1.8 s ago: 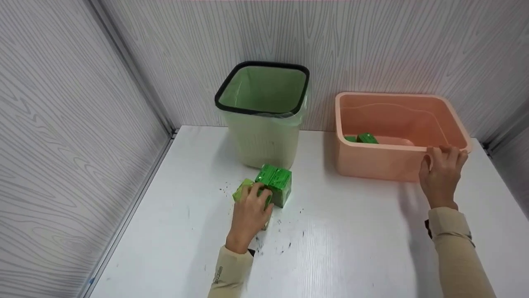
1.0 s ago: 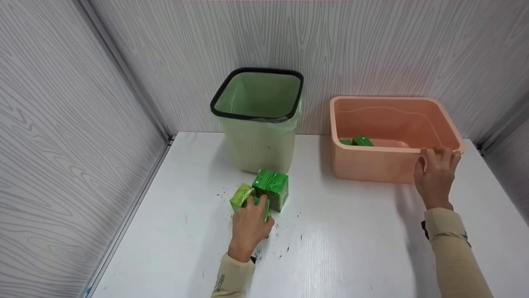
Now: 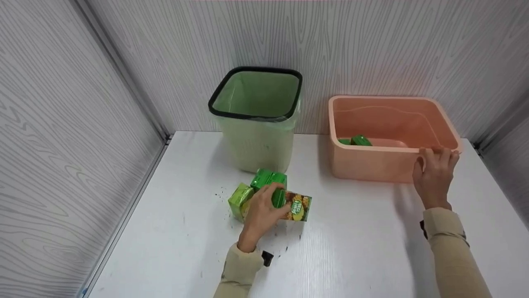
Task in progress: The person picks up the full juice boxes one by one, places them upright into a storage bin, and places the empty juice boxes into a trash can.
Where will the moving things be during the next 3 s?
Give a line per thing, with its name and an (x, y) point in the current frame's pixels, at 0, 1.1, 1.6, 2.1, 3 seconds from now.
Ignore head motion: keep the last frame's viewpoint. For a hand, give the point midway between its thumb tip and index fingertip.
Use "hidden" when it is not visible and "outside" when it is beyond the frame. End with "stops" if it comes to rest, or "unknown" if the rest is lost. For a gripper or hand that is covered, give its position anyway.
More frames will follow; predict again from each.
pineapple juice box: (293, 205) (310, 176) (315, 168) (321, 155) (328, 139)
left hand: (284, 193) (296, 167) (303, 158) (308, 146) (314, 129)

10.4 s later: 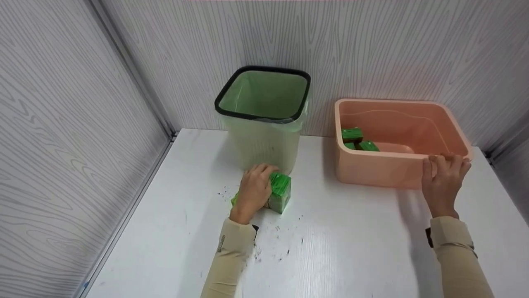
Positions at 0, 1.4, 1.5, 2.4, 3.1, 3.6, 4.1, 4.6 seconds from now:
pineapple juice box: hidden (265, 188) (265, 188) (263, 173) (256, 160) (270, 160) (281, 160) (293, 156)
left hand: (270, 169) (270, 182) (268, 181) (261, 165) (251, 155) (258, 155) (267, 155) (278, 150)

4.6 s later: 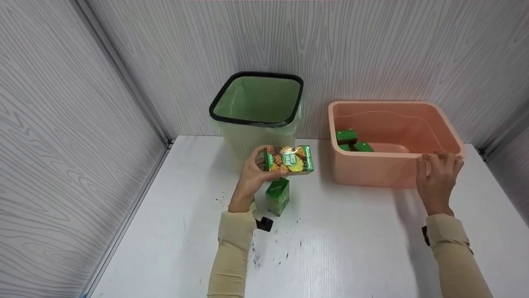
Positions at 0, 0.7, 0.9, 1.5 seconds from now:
pineapple juice box: (288, 160) (305, 150) (310, 147) (326, 143)
left hand: (273, 154) (291, 146) (296, 143) (312, 137)

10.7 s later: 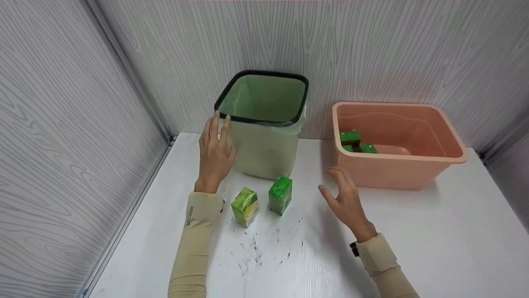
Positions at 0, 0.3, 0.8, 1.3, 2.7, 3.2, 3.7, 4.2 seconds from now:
dark green juice box: (280, 195) (280, 195) (280, 195) (280, 196) (285, 193) (284, 189) (285, 183) (287, 179)
right hand: (319, 174) (310, 174) (292, 177) (280, 181) (281, 185) (286, 184) (290, 185) (293, 184)

